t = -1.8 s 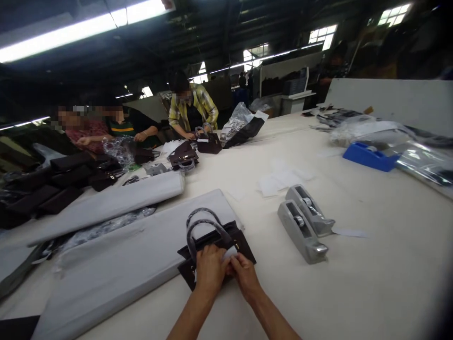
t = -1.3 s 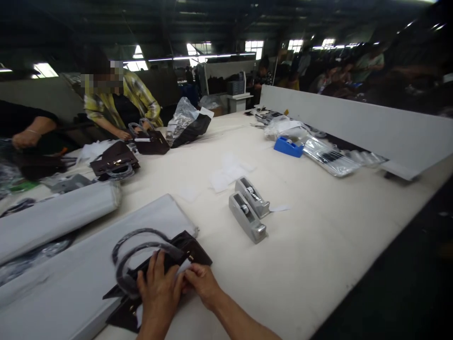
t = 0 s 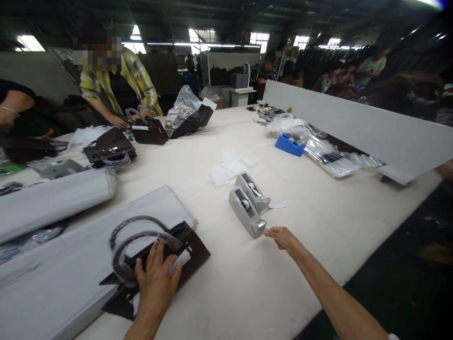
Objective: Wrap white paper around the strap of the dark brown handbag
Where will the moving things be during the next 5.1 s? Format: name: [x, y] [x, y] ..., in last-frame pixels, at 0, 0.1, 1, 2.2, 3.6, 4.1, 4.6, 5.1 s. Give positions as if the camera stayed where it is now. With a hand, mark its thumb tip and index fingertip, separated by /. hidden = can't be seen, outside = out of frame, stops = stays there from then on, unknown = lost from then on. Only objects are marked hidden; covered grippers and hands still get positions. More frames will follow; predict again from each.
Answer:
dark brown handbag: [156, 264] [162, 260] [161, 262] [166, 258] [160, 265] stops
white paper strip: [180, 262] [184, 256] [182, 259] [180, 257] [162, 278] [164, 274] stops
piece of clear tape: [264, 232] [265, 234] [187, 262] [190, 263] hidden hidden hidden hidden
left hand: [179, 259]/[179, 258] [179, 259]/[179, 259] [181, 260]/[179, 259] [179, 259]/[178, 261] [141, 303]/[140, 293] [138, 300]/[141, 292] [141, 309]/[150, 294] [143, 310]/[148, 296]
right hand: [266, 231]/[271, 236] [264, 235]/[270, 240] [190, 264]/[190, 267] [195, 263]/[193, 267] [181, 262]/[184, 267] [158, 290]/[162, 282] [155, 288]/[159, 287] [154, 293]/[158, 288]

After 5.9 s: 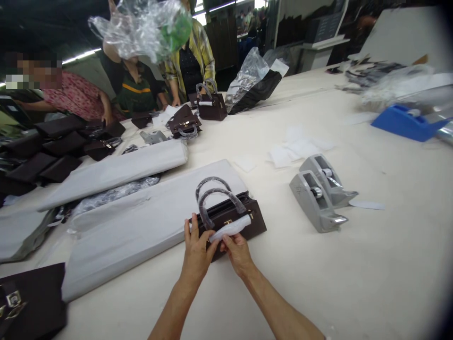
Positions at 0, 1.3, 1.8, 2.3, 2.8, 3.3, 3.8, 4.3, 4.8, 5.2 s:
piece of clear tape: hidden hidden [348, 216] [341, 229] [227, 250] [224, 242] [224, 240] hidden hidden hidden
left hand: [214, 240]/[214, 234] [223, 243]/[216, 236] [225, 242]/[217, 235] [225, 240]/[219, 235] [221, 241]/[219, 238] stops
right hand: [225, 236]/[223, 233] [344, 206]/[346, 210] [348, 215]/[359, 222] [340, 231]/[348, 239] [231, 253]/[230, 256] [227, 244]/[227, 250] [227, 241]/[226, 248] [228, 240]/[227, 237] [226, 240]/[224, 243] [226, 239]/[223, 241]

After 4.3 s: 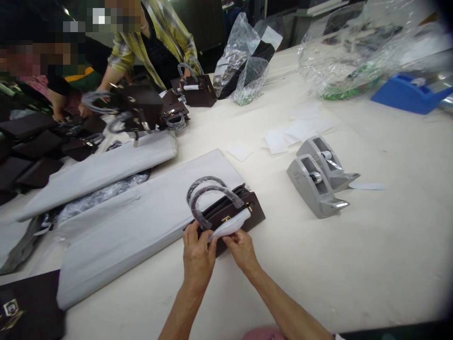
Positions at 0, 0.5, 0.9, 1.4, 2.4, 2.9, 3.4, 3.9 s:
white paper strip: [231, 225] [231, 224] [231, 224] [227, 220] [227, 219] [229, 219] [235, 231] [231, 235]
left hand: [215, 238]/[214, 234] [215, 239]/[214, 234] [214, 240]/[214, 235] [215, 232]/[211, 230] [215, 232]/[211, 230] [215, 235]/[212, 231] [223, 246]/[219, 239] [218, 247]/[213, 240]
right hand: [223, 236]/[222, 234] [221, 237]/[220, 240] [220, 237]/[218, 239] [228, 237]/[224, 235] [223, 235]/[219, 233] [221, 232]/[215, 231] [259, 226]/[273, 198] [249, 229]/[260, 196]

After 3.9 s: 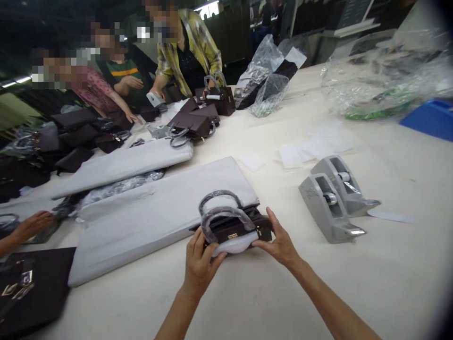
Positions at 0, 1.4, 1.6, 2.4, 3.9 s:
dark brown handbag: [231, 231] [230, 235] [232, 234] [232, 239] [230, 264]
white paper strip: [236, 244] [243, 248] [244, 248] [245, 250] [230, 258]
left hand: [222, 253]/[218, 246] [234, 253]/[232, 234] [235, 253]/[230, 232] [233, 258]/[232, 230] [192, 246]/[200, 247]

